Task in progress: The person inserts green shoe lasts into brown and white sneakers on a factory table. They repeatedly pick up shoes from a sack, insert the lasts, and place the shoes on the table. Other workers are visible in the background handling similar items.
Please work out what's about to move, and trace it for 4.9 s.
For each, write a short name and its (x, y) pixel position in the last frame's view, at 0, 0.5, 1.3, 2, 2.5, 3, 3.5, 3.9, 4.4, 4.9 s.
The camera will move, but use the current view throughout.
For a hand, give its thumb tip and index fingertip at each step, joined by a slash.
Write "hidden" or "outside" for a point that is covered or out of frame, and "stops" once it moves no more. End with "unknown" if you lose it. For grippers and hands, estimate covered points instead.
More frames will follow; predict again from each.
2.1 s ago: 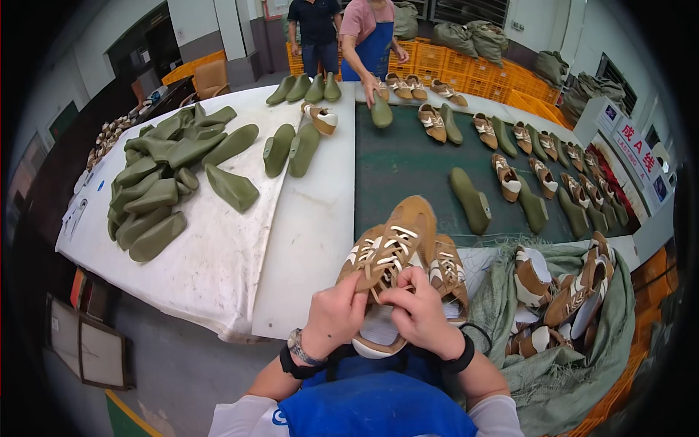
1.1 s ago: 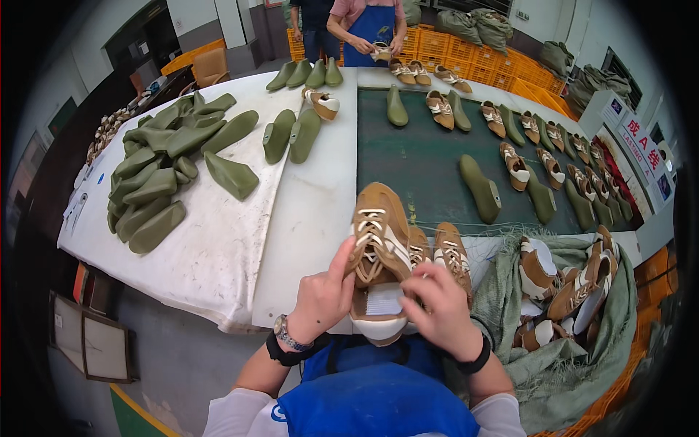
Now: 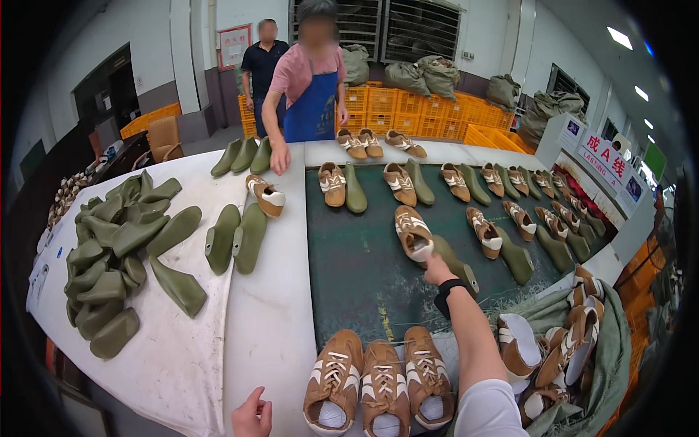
brown and white sneaker: (414, 234) (437, 236) stops
green shoe last: (178, 286) (178, 286) (177, 279) (171, 285) (300, 291) (397, 264) (428, 276) stops
brown and white sneaker: (519, 347) (519, 347) (519, 347) (519, 347) (519, 347) (519, 347) (529, 332) (337, 263) (269, 236) (269, 236)
brown and white sneaker: hidden hidden hidden hidden hidden hidden hidden hidden (557, 404) (527, 393)
green shoe last: (249, 237) (249, 237) (249, 237) (249, 237) (249, 237) (249, 237) (249, 237) (249, 237) (283, 250) (285, 254)
left hand: (268, 405)/(264, 388) (318, 422)/(315, 403) (206, 289)/(173, 280) (194, 309)/(167, 290) (267, 276)/(290, 278) (384, 285)/(387, 267) (500, 372)/(487, 346) (309, 260)/(325, 260) (258, 252)/(253, 250) (457, 405)/(464, 373)
right hand: (429, 271)/(421, 256) (469, 379)/(464, 368) (436, 390)/(435, 386) (426, 391)/(426, 389) (415, 401)/(418, 400) (499, 380)/(512, 368) (477, 399)/(498, 388) (509, 386)/(521, 369) (518, 404)/(530, 388) outside

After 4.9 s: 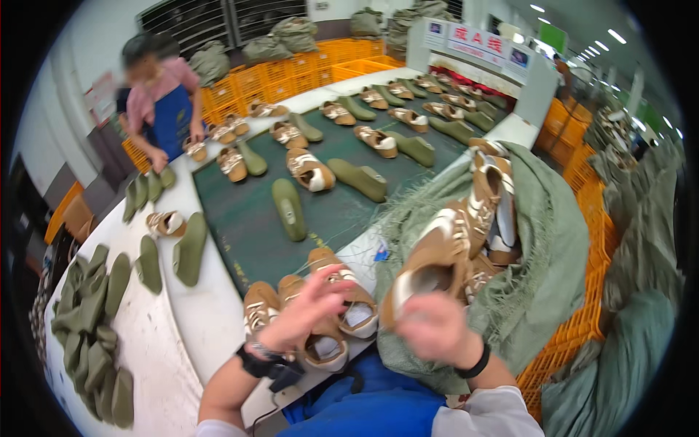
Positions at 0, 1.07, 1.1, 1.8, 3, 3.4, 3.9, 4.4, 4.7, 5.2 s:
brown and white sneaker: (431, 268) (316, 288) (315, 288) (150, 212) (150, 212) hidden hidden hidden hidden hidden
brown and white sneaker: (481, 208) (481, 208) (481, 208) (483, 206) (313, 311) (159, 245) stops
brown and white sneaker: hidden (438, 241) (438, 241) (438, 241) (438, 241) (438, 241) (438, 241) (438, 241) (442, 230) (454, 240)
left hand: (336, 299)/(339, 269) (304, 304)/(294, 281) (300, 302)/(291, 283) (198, 261)/(192, 252) (241, 304)/(243, 291) (141, 274)/(157, 264) (196, 282)/(201, 275) (298, 359)/(302, 339) (333, 350)/(336, 331) (425, 235)/(468, 218)
right hand: (405, 328)/(405, 328) (329, 301)/(323, 277) (328, 302)/(323, 277) (481, 222)/(498, 210) (357, 299)/(331, 267) (457, 246)/(459, 230) (443, 267)/(455, 248) (447, 223)/(454, 214) (426, 236)/(435, 230) (406, 291)/(403, 285)

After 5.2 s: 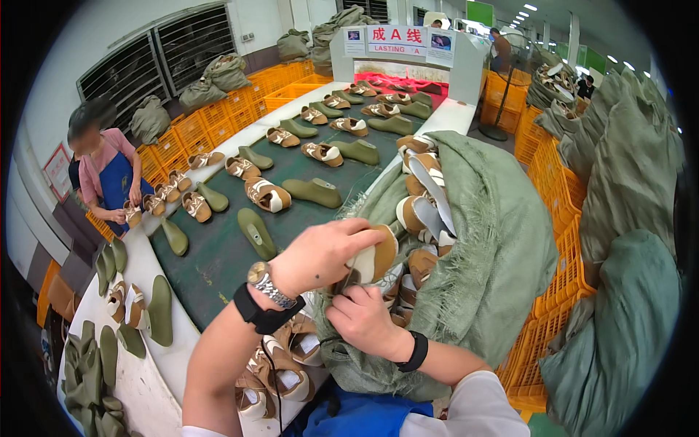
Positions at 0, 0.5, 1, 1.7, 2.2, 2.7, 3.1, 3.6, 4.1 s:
brown and white sneaker: (369, 257) (153, 229) (153, 322) (145, 362) (161, 334) (168, 358) (189, 364) (190, 369) (196, 290)
left hand: (340, 258)/(377, 231) (156, 304)/(158, 307) (225, 395)/(181, 374) (170, 393)/(170, 380) (193, 380)/(185, 361) (192, 381)/(169, 370) (176, 388)/(153, 373) (205, 395)/(203, 384) (191, 334)/(173, 312)
right hand: (336, 315)/(332, 310) (368, 302)/(361, 285) (192, 368)/(172, 289) (470, 145)/(463, 143) (245, 346)/(209, 344) (196, 362)/(174, 356) (220, 390)/(209, 399) (205, 345)/(191, 331) (233, 286)/(225, 276)

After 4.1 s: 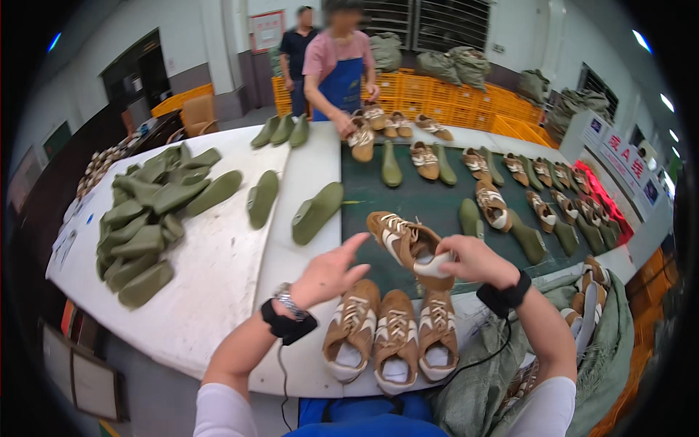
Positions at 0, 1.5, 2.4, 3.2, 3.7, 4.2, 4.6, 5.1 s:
brown and white sneaker: (411, 245) (471, 212) stops
brown and white sneaker: (437, 331) (439, 325) (337, 274) (323, 309) (371, 315) (371, 331) (376, 331) (365, 296)
left hand: (363, 271)/(363, 239) (388, 282)/(395, 259) (285, 296)/(286, 285) (258, 308)/(260, 308) (333, 332)/(332, 328) (339, 333)/(346, 309) (357, 355)/(372, 346) (355, 316)/(359, 294)
right hand: (442, 270)/(440, 255) (445, 332)/(443, 310) (412, 329)/(430, 291) (289, 359)/(291, 350) (358, 338)/(355, 328) (399, 341)/(396, 325) (407, 330)/(411, 318) (393, 339)/(392, 324)

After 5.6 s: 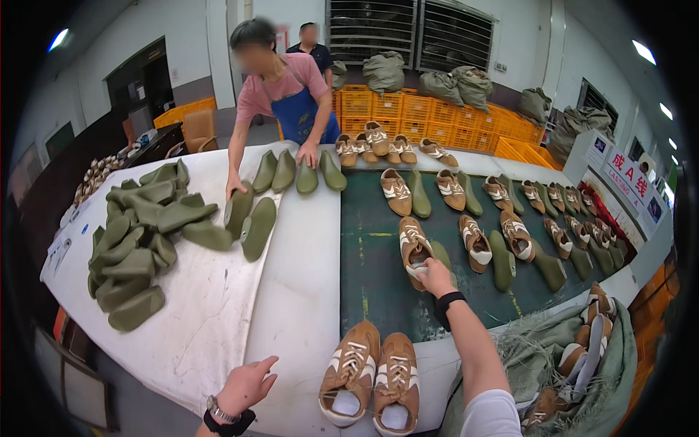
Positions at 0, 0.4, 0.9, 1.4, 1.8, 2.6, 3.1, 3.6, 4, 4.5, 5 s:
green shoe last: (441, 259) (442, 270) (458, 277) stops
green shoe last: (258, 228) (258, 228) (254, 226) (263, 275) (289, 311) (353, 282) (369, 282) stops
left hand: (276, 376)/(276, 358) (254, 300)/(255, 281) (240, 243)/(230, 230) (235, 298)/(222, 296) (266, 322)/(255, 292) (360, 290)/(348, 269) (306, 338)/(307, 318) (290, 323)/(296, 313) (295, 327)/(303, 316) (304, 333)/(308, 323) (307, 337)/(305, 323)
right hand: (420, 277)/(423, 267) (437, 295)/(436, 280) (472, 361)/(475, 352) (467, 352)/(466, 349) (464, 350)/(461, 348) (468, 347)/(468, 346) (472, 344)/(473, 339) (423, 386)/(421, 369) (391, 406)/(396, 379) (419, 394)/(426, 380) (398, 390)/(409, 372)

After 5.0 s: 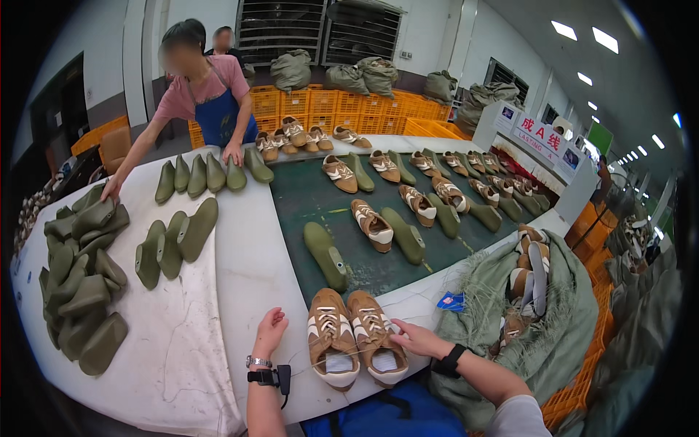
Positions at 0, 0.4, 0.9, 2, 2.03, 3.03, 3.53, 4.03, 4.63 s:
green shoe last: (198, 228) (198, 228) (198, 228) (198, 228) (198, 228) (210, 264) (287, 335) stops
green shoe last: (173, 244) (173, 244) (173, 244) (173, 244) (173, 244) (178, 261) (232, 330) (252, 318) (252, 318)
left hand: (288, 321)/(280, 308) (328, 367)/(309, 340) (324, 380)/(308, 349) (317, 360)/(304, 334) (308, 356)/(299, 332) (204, 288)/(191, 292) (244, 351)/(234, 340) (142, 266)/(129, 259) (158, 289)/(137, 276)
right hand: (391, 341)/(392, 324) (372, 357)/(373, 327) (370, 364)/(369, 335) (378, 358)/(377, 328) (379, 359)/(379, 329) (405, 354)/(404, 347) (392, 338)/(390, 330) (416, 351)/(415, 344) (476, 349)/(495, 342)

